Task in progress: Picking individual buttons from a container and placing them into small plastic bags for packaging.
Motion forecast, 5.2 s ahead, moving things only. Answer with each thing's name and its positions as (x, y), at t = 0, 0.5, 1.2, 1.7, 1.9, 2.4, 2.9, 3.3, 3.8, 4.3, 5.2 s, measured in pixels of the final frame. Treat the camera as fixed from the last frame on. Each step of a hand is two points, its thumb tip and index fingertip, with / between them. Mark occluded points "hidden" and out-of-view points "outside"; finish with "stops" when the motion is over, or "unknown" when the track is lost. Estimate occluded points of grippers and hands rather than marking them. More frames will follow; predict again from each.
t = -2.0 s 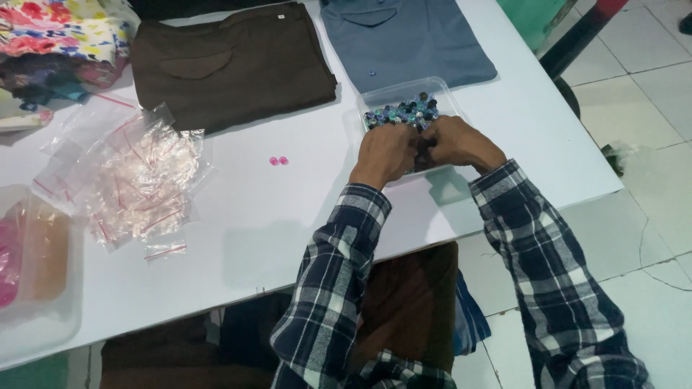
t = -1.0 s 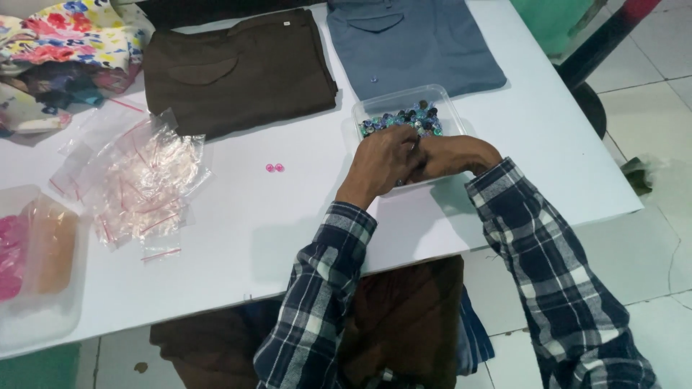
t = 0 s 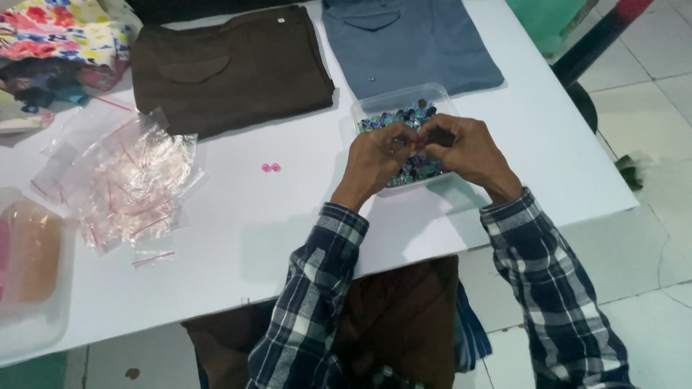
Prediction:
pink button: hidden hidden hidden hidden hidden hidden hidden hidden hidden (425, 135) (401, 139)
left hand: (408, 153)/(416, 139) (413, 158)/(416, 142) (391, 147)/(409, 135) (388, 149)/(405, 135) (386, 147)/(404, 132) (396, 153)/(405, 132) (387, 152)/(405, 136) (388, 150)/(406, 137) (414, 156)/(420, 128) (417, 146)/(416, 118) (389, 143)/(399, 126)
right hand: (425, 152)/(415, 136) (425, 157)/(412, 138) (425, 175)/(424, 169) (405, 174)/(410, 174) (403, 180)/(400, 185) (414, 176)/(413, 168) (422, 178)/(415, 179) (416, 177)/(410, 184) (426, 147)/(414, 134) (423, 150)/(411, 121) (407, 149)/(405, 131)

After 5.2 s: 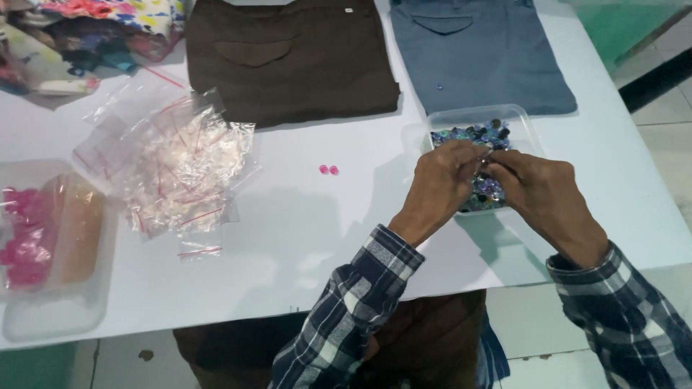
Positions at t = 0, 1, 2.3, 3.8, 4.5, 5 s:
pink button: (484, 162) (339, 169) (340, 181) stops
left hand: (473, 165)/(487, 149) (324, 176)/(315, 154) (466, 171)/(479, 176) (466, 158)/(479, 155) (477, 162)/(488, 148) (510, 171)/(513, 157)
right hand: (491, 174)/(490, 154) (334, 178)/(335, 155) (486, 177)/(478, 166) (498, 177)/(499, 178) (503, 167)/(495, 162) (513, 165)/(506, 158)

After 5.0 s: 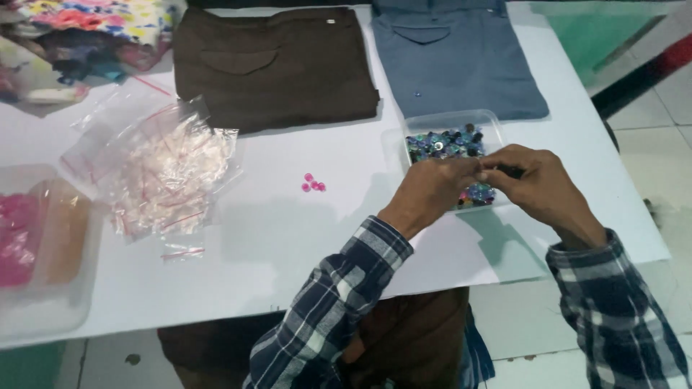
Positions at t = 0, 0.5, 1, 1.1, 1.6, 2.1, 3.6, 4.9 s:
pink button: hidden (353, 212) (318, 204) stops
left hand: (479, 179)/(482, 166) (324, 215)/(324, 206) (302, 206)/(298, 192) (302, 206)/(299, 189) (302, 207)/(306, 200) (343, 205)/(345, 200) (430, 195)/(445, 184) (433, 180)/(452, 168)
right hand: (480, 174)/(474, 167) (346, 219)/(344, 206) (307, 208)/(312, 190) (310, 209)/(315, 187) (312, 209)/(319, 185) (341, 208)/(335, 185) (480, 192)/(475, 192) (485, 179)/(469, 181)

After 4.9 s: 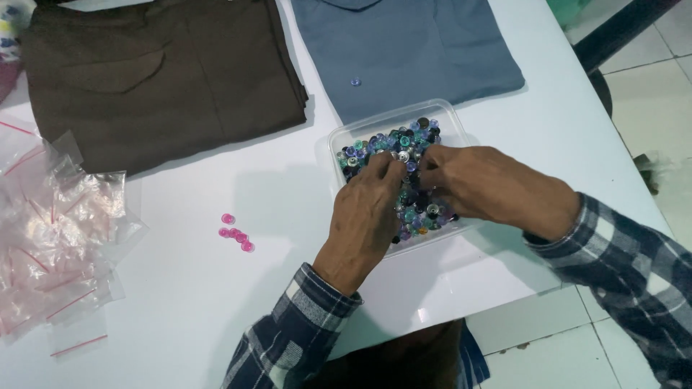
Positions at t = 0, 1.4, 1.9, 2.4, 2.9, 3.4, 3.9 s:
left hand: (381, 199)/(402, 182) (402, 195)/(417, 183) (399, 193)/(414, 179) (392, 195)/(409, 189) (403, 199)/(418, 172) (412, 189)/(430, 176) (413, 178)/(425, 164)
right hand: (444, 191)/(427, 193) (452, 191)/(431, 188) (438, 185)/(419, 176) (453, 190)/(438, 190) (428, 186)/(424, 184) (433, 186)/(411, 179) (430, 188)/(412, 166)

